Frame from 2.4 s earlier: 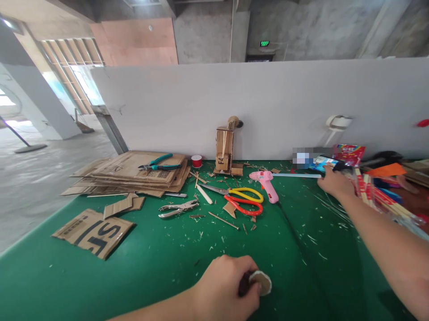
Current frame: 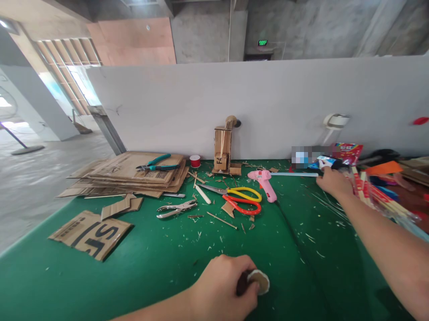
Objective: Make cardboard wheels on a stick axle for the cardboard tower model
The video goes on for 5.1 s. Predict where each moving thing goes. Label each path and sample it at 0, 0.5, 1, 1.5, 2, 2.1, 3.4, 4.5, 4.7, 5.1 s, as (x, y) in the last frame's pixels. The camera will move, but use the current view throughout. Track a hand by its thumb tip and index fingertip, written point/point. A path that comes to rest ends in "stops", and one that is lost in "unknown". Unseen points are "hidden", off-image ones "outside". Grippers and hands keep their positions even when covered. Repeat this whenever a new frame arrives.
round cardboard wheel with white rim: (259, 282) (260, 282) (259, 282) (259, 278) (239, 236) (226, 224) (230, 247) stops
scissors with red and yellow handles: (233, 196) (233, 196) (233, 196) (233, 196) (233, 196) (233, 196) (231, 199) (239, 196) (239, 193) (245, 194)
small rectangular cardboard piece: (115, 207) (115, 207) (115, 207) (115, 207) (115, 207) (115, 207) hidden (201, 197) (200, 195) (188, 189)
left hand: (252, 290)/(257, 290) (253, 290)/(258, 289) (252, 290)/(258, 290) (254, 287)/(257, 276) (237, 245)/(240, 233) (231, 230)/(229, 227) unknown

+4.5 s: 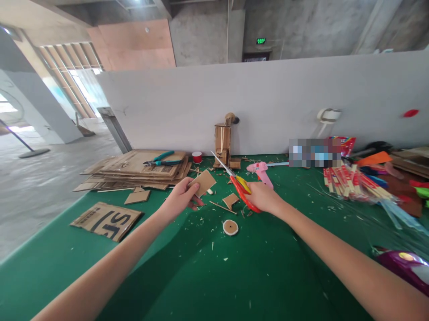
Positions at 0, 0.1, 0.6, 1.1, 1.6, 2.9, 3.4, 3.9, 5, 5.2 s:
scissors with red and yellow handles: (237, 183) (237, 179) (243, 180) (245, 187) (239, 190) (235, 190) (233, 189) (238, 191) stops
small rectangular cardboard piece: (204, 183) (203, 182) (193, 176) (209, 214) (209, 220) (209, 220) (209, 220) (209, 220) (216, 234) (213, 235)
white marker pen: (210, 192) (210, 192) (210, 192) (210, 192) (210, 192) (210, 192) (225, 190) (241, 189) (243, 202) (237, 214)
left hand: (203, 184)/(200, 188) (201, 185)/(199, 186) (194, 176)/(193, 181) (206, 214)/(211, 208) (191, 199)/(194, 200) (191, 192)/(193, 187) (212, 188)/(214, 189) (219, 206)/(218, 198) (214, 245)/(217, 231) (209, 244)/(213, 230)
right hand: (241, 193)/(247, 196) (234, 189)/(244, 197) (242, 188)/(251, 192) (252, 192)/(253, 187) (243, 195)/(246, 191) (235, 200)/(232, 195) (233, 201)/(226, 187) (236, 189)/(235, 191) (243, 204)/(237, 206) (230, 218)/(228, 215)

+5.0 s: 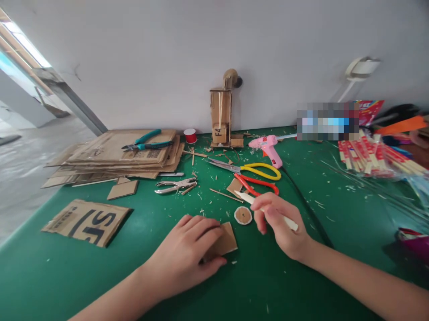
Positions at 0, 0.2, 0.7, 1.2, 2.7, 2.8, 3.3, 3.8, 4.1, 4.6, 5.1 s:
small rectangular cardboard piece: (223, 240) (219, 241) (219, 244) (221, 247) (221, 247) (220, 247) (220, 248) (224, 246) stops
white marker pen: (267, 210) (258, 225) (262, 247) (260, 245) (257, 249) (259, 248) (255, 240) (276, 230) (277, 226) (265, 247) (261, 245)
left hand: (221, 258)/(223, 238) (214, 254)/(218, 235) (213, 256)/(221, 239) (212, 262)/(223, 243) (215, 261)/(221, 242) (214, 261)/(221, 242) (214, 261)/(221, 242) (215, 260)/(222, 238) (221, 269)/(221, 241) stops
right hand: (262, 206)/(251, 208) (243, 224)/(238, 219) (228, 240)/(237, 248) (230, 243)/(242, 248) (229, 252)/(240, 255) (229, 256)/(241, 259) (226, 242)/(237, 246) (243, 225)/(256, 234) (245, 219)/(254, 226) (236, 242)/(243, 248) (235, 242)/(242, 248)

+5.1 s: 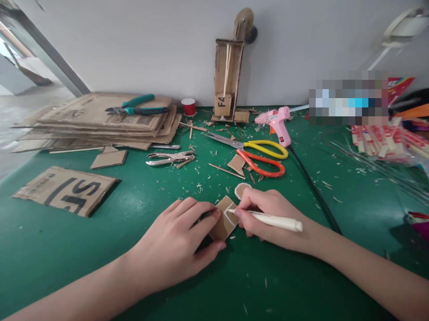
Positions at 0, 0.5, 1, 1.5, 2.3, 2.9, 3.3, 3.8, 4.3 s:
white marker pen: (267, 219) (268, 220) (269, 220) (270, 221) (271, 217) (271, 224) (271, 223) (273, 227) (273, 227)
left hand: (219, 240)/(220, 218) (223, 246)/(221, 217) (221, 246)/(220, 218) (221, 244)/(220, 218) (219, 243)/(221, 217) (211, 238)/(226, 217) (211, 237)/(227, 216) (210, 236)/(228, 217) (207, 235)/(230, 217)
right hand: (238, 214)/(245, 221) (239, 217)/(246, 222) (239, 218)/(247, 225) (242, 219)/(248, 224) (242, 220)/(250, 226) (242, 227)/(251, 233) (243, 227)/(251, 234) (245, 229)/(254, 237) (245, 232)/(253, 238)

